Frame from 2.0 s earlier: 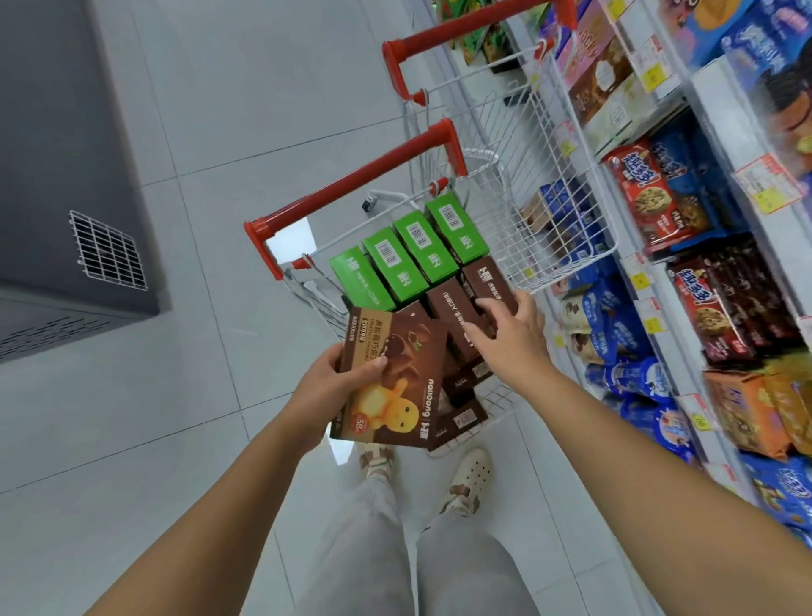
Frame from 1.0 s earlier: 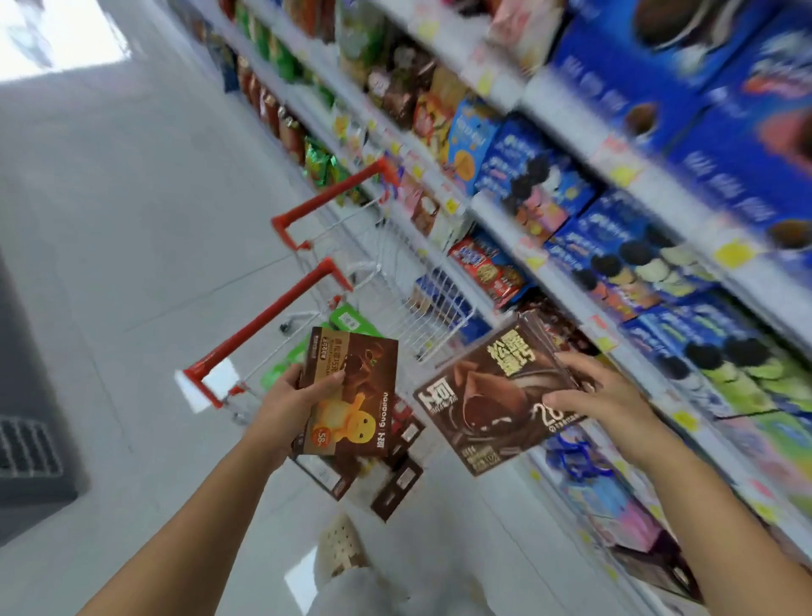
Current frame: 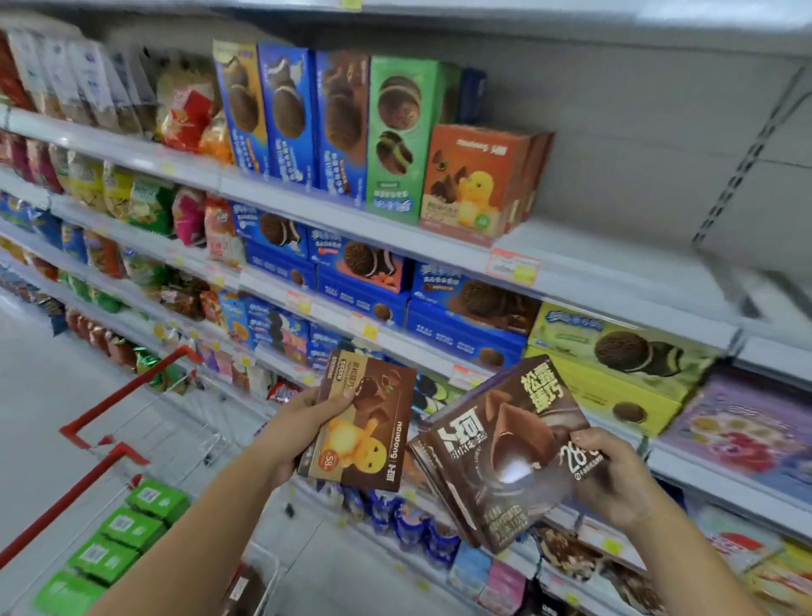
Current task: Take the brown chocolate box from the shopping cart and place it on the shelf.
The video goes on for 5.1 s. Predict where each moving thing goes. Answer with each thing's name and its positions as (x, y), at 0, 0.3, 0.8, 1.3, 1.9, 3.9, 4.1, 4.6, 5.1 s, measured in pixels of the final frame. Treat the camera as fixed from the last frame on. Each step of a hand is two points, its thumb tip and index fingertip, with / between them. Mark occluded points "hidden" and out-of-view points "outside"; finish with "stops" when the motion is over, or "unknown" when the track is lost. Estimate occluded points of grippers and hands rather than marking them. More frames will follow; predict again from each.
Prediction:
brown chocolate box with yellow cartoon: (359, 422) (401, 396) (429, 394) (438, 425) (520, 351) (570, 178) (592, 189) (560, 198) (562, 200)
dark brown 28°C truffle box: (510, 451) (500, 450) (419, 459) (405, 505) (398, 482) (417, 412) (419, 410) (407, 433) (404, 441)
dark brown 28°C truffle box: (440, 489) (427, 480) (349, 454) hidden hidden hidden hidden hidden hidden
left hand: (354, 395)/(360, 394) (397, 366)/(398, 367) (407, 396)/(413, 411) (416, 418)/(425, 417) (410, 424)/(414, 460) (411, 390)/(411, 402) (416, 375)/(425, 392) (406, 390)/(404, 414) (413, 408)/(413, 425)
right hand: (581, 454)/(542, 436) (560, 465)/(517, 440) (445, 478)/(460, 435) (463, 418)/(452, 433) (553, 320)/(565, 325) (585, 184)/(586, 184) (615, 197)/(613, 193) (584, 212)/(584, 197) (598, 192)/(645, 175)

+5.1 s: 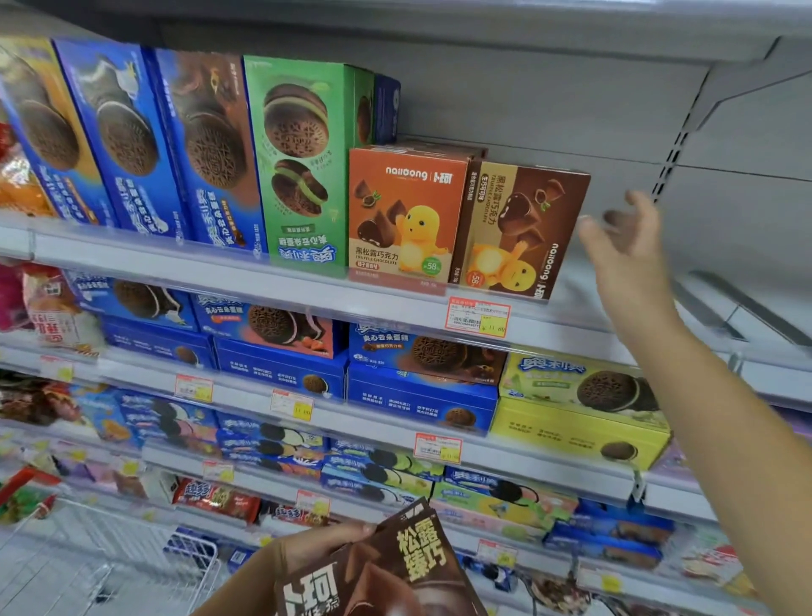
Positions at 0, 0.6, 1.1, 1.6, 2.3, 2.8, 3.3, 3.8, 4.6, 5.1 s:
dark brown 28°C truffle box: (381, 582) (395, 606) (392, 589) (418, 519) (744, 226) (634, 253) stops
dark brown 28°C truffle box: hidden hidden hidden (360, 500) (424, 372) (505, 332) outside outside (663, 171) hidden
left hand: (387, 535)/(385, 545) (391, 554)/(389, 577) (387, 552)/(407, 542) (371, 467)/(384, 494) (397, 311)/(415, 339) (491, 321)/(475, 308) (761, 223)/(794, 229) (623, 186)/(623, 156) (616, 203)/(614, 152) (322, 321)/(327, 295)
right hand: (571, 221)/(611, 196) (534, 241)/(554, 220) (425, 541)/(448, 494) (449, 494)/(447, 491) outside (699, 206)/(665, 197) outside outside (714, 163)/(677, 165) (582, 242)/(540, 248)

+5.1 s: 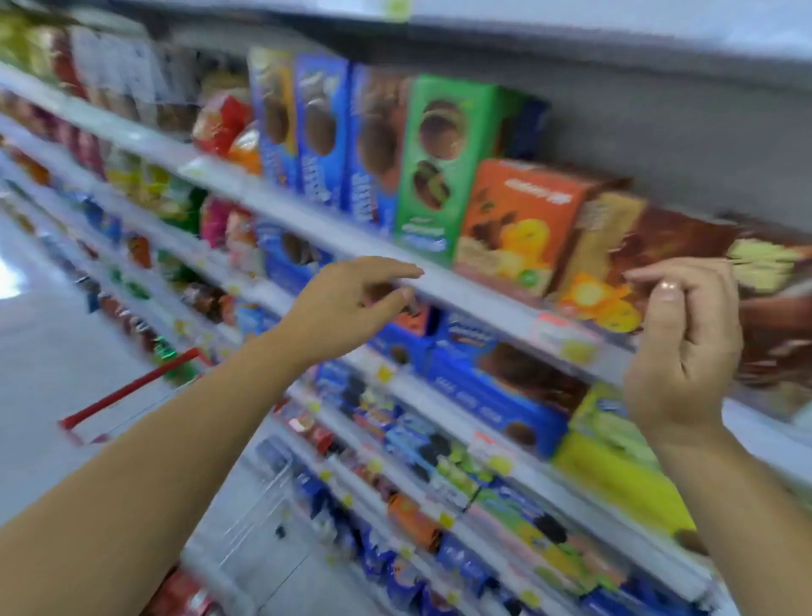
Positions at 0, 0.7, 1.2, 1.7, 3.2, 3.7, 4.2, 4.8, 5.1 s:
dark brown 28°C truffle box: hidden outside outside (178, 533) outside outside outside outside outside
brown chocolate box with yellow cartoon: hidden outside outside (63, 602) (664, 398) (636, 224) (612, 177) (655, 206) (804, 283)
left hand: (410, 294)/(421, 276) outside outside (57, 581)/(63, 576) (664, 256)/(646, 281) (636, 106)/(633, 150) (582, 78)/(599, 123) (658, 86)/(659, 127) outside/(800, 198)
right hand: (670, 284)/(626, 281) (87, 614)/(110, 591) outside (220, 520)/(225, 514) outside outside outside outside outside

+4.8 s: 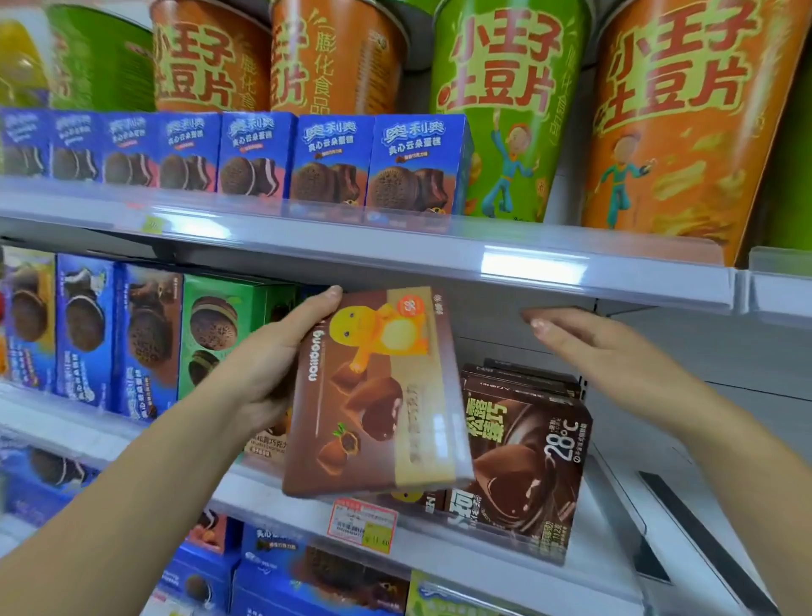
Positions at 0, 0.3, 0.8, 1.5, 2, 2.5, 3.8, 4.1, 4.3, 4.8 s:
brown chocolate box with yellow cartoon: (377, 391) (506, 440) (717, 410) (528, 350) (446, 325) (445, 345) (442, 364) (438, 359) (437, 358) (436, 367)
left hand: (350, 298)/(368, 324) (473, 323)/(478, 371) (526, 387)/(520, 367) (460, 352)/(464, 355) (386, 340)/(397, 332) (378, 344)/(376, 360) (407, 361)/(416, 369) (425, 351)/(432, 330) (431, 363)/(437, 349) (422, 368)/(429, 359)
right hand: (536, 314)/(513, 304) (535, 360)/(519, 373) (772, 414)/(763, 427) (558, 364)/(553, 368) (469, 316)/(475, 309) (462, 334)/(464, 322) (447, 372)/(449, 366) (443, 357)/(446, 350) (444, 366)/(446, 355) (477, 327)/(469, 343)

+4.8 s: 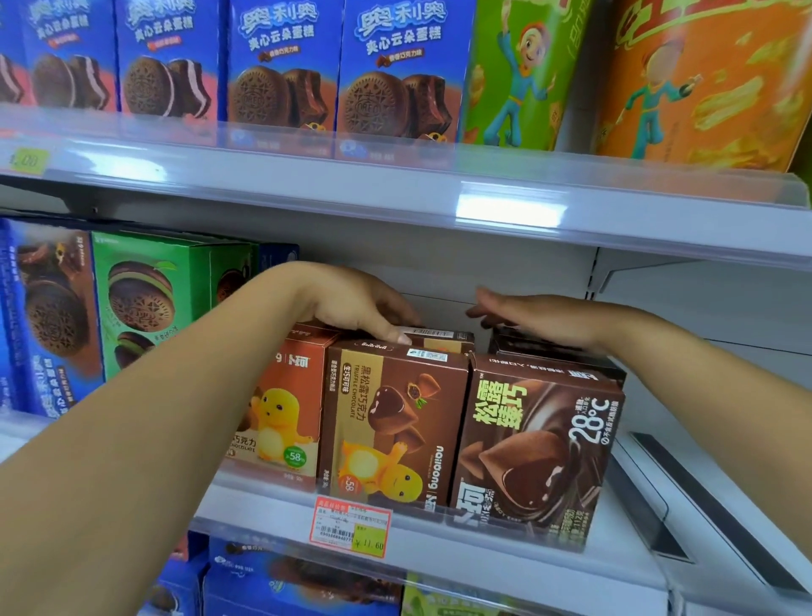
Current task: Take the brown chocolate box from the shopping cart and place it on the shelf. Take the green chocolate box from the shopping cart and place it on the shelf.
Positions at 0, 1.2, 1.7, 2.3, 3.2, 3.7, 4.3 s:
brown chocolate box with yellow cartoon: (429, 339) hidden hidden (406, 341) hidden hidden hidden
left hand: (415, 343)/(419, 330) (509, 340)/(484, 350) (467, 326)/(451, 348) (347, 266)/(378, 256) unknown
right hand: (479, 292)/(464, 309) (593, 326)/(560, 341) (600, 322)/(560, 343) (689, 332)/(634, 307) outside unknown

